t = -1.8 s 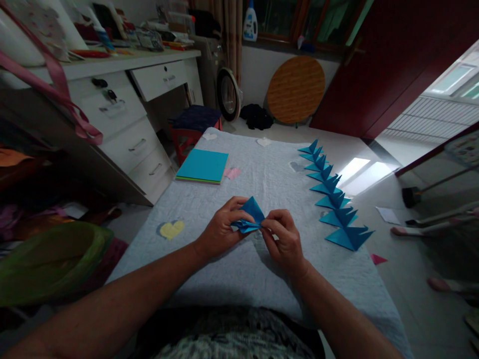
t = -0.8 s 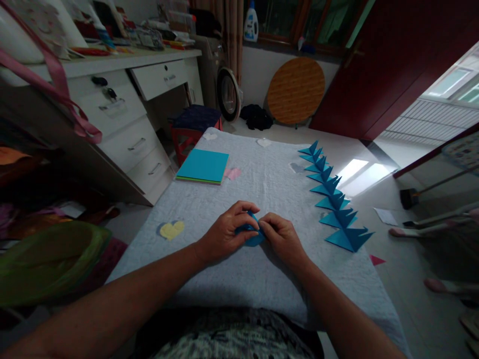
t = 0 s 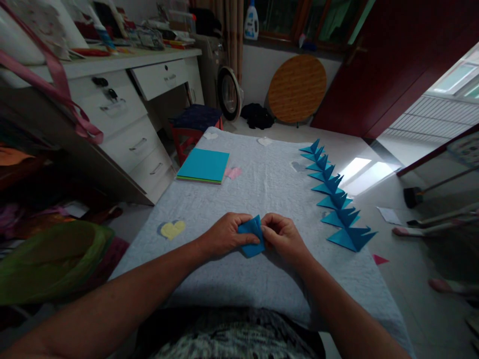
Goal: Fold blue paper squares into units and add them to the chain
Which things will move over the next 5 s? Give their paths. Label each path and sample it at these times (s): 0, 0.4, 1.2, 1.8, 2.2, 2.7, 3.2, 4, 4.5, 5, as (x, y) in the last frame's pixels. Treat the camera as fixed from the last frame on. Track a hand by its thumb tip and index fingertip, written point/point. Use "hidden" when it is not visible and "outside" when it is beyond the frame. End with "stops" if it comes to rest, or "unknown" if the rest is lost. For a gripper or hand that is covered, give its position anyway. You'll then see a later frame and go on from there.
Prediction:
partly folded blue origami paper: (252, 235) (254, 240) (248, 223) (249, 223) (249, 222) (249, 222) (253, 222) (258, 210) stops
left hand: (261, 242)/(255, 239) (263, 238)/(258, 241) (259, 227)/(251, 228) (256, 229)/(254, 232) (256, 229)/(251, 233) (255, 229)/(248, 236) (239, 203)/(255, 210) (255, 223)/(254, 209) (252, 220)/(252, 196) (252, 219)/(257, 216)
right hand: (257, 228)/(261, 232) (260, 223)/(265, 235) (258, 228)/(260, 232) (261, 226)/(261, 233) (262, 225)/(262, 231) (262, 224)/(259, 231) (263, 221)/(262, 229) (266, 219)/(271, 207) stops

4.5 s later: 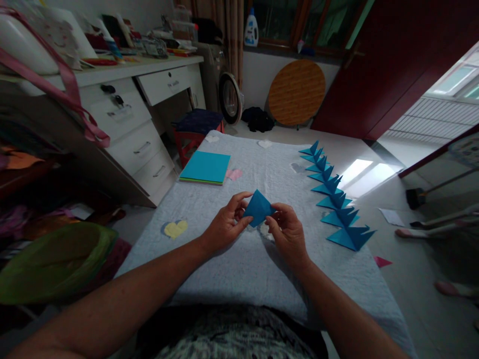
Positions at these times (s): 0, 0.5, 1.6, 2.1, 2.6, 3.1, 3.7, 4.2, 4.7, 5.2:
partly folded blue origami paper: (258, 208) (258, 208) (259, 209) (257, 212) (256, 214) (251, 214) (253, 214) (257, 214) (257, 213) (262, 218)
left hand: (252, 219)/(252, 196) (253, 218)/(257, 216) (249, 218)/(257, 215) (249, 219)/(259, 213) (248, 220)/(260, 216) (251, 220)/(254, 218) (252, 223)/(254, 215) (251, 222)/(255, 224) (253, 223)/(254, 227) (259, 230)/(256, 232)
right hand: (268, 218)/(270, 208) (267, 219)/(269, 210) (270, 218)/(274, 209) (269, 219)/(269, 212) (269, 219)/(268, 215) (263, 226)/(257, 220) (264, 226)/(253, 222) (264, 225)/(259, 224) (266, 229)/(258, 228) (262, 221)/(261, 221)

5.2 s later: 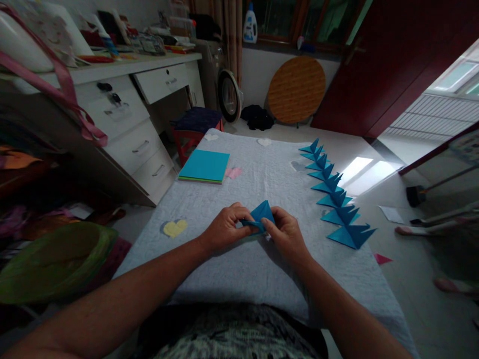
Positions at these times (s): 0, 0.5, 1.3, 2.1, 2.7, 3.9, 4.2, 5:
partly folded blue origami paper: (261, 216) (257, 218) (257, 230) (253, 212) (251, 208) (255, 207) (257, 211) (255, 213)
left hand: (259, 229)/(256, 231) (259, 228)/(250, 222) (262, 234)/(252, 241) (258, 220)/(257, 216) (253, 217)/(245, 193) (247, 215)/(252, 218) (246, 217)/(253, 220) (249, 220)/(258, 221)
right hand: (262, 219)/(261, 220) (255, 227)/(254, 227) (264, 219)/(267, 231) (269, 217)/(269, 208) (269, 221)/(264, 212) (268, 218)/(265, 216) (269, 219)/(269, 211) (267, 222)/(261, 214)

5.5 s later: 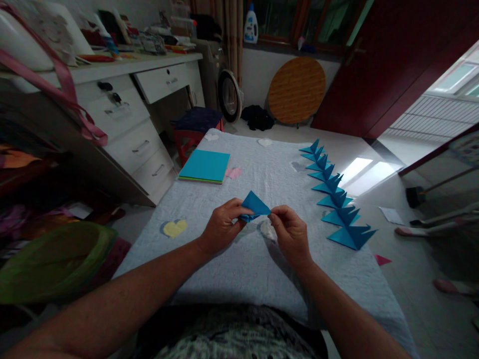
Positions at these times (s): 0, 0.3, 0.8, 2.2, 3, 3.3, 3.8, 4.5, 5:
partly folded blue origami paper: (254, 207) (255, 214) (253, 211) (254, 217) stops
left hand: (248, 217)/(256, 217) (251, 221)/(259, 221) (252, 220)/(257, 219) (251, 223)/(259, 223) (252, 224)/(258, 224) (252, 225)/(259, 225) (252, 224)/(256, 221) (254, 223)/(257, 223) (253, 226)/(258, 228)
right hand: (271, 215)/(269, 217) (270, 216)/(268, 218) (269, 219)/(265, 218) (266, 221)/(265, 220) (269, 220)/(265, 220) (270, 225)/(260, 221) (264, 231)/(255, 223) (264, 224)/(260, 223) (263, 228)/(254, 225)

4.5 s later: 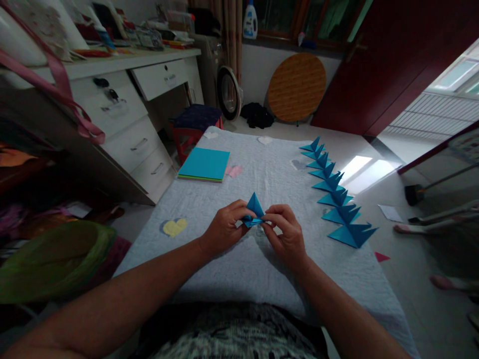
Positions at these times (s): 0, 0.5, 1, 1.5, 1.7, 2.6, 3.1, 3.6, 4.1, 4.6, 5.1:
partly folded blue origami paper: (254, 212) (254, 215) (254, 216) (255, 223) (257, 225) (256, 213) stops
left hand: (255, 222)/(258, 222) (254, 224)/(259, 226) (255, 224)/(258, 228) (257, 232)/(257, 221) (260, 237)/(262, 220) (253, 212)/(251, 202) (250, 221)/(255, 210) (250, 230)/(254, 224) (248, 226)/(246, 225) (242, 215)/(248, 211) (252, 227)/(253, 214)
right hand: (265, 223)/(261, 221) (264, 226)/(255, 224) (274, 222)/(267, 216) (263, 220)/(266, 227) (264, 220)/(268, 227) (273, 209)/(272, 219) (272, 210)/(271, 210) (242, 247)/(248, 212) (264, 223)/(267, 209) (268, 221)/(265, 215) (267, 221)/(265, 206)

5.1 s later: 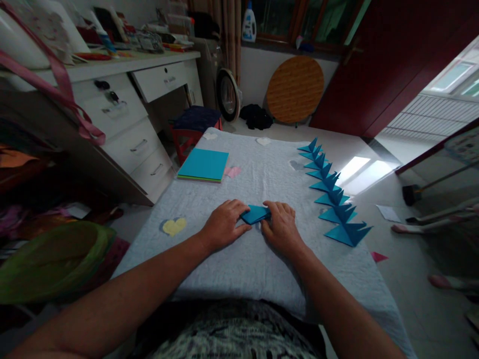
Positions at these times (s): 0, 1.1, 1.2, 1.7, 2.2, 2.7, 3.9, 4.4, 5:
partly folded blue origami paper: (255, 213) (250, 210) (250, 209) (253, 224) (253, 221) stops
left hand: (250, 226)/(251, 214) (243, 213)/(245, 215) (244, 213)/(246, 214) (248, 233)/(253, 223) (245, 215)/(243, 219) (244, 215)/(243, 218) (242, 219)/(240, 223) (246, 224)/(247, 223) (238, 222)/(237, 229)
right hand: (265, 220)/(262, 205) (264, 218)/(262, 211) (267, 215)/(264, 209) (263, 224)/(252, 221) (262, 216)/(259, 211) (262, 215)/(260, 213) (253, 213)/(255, 212) (254, 213)/(254, 207) (262, 210)/(260, 211)

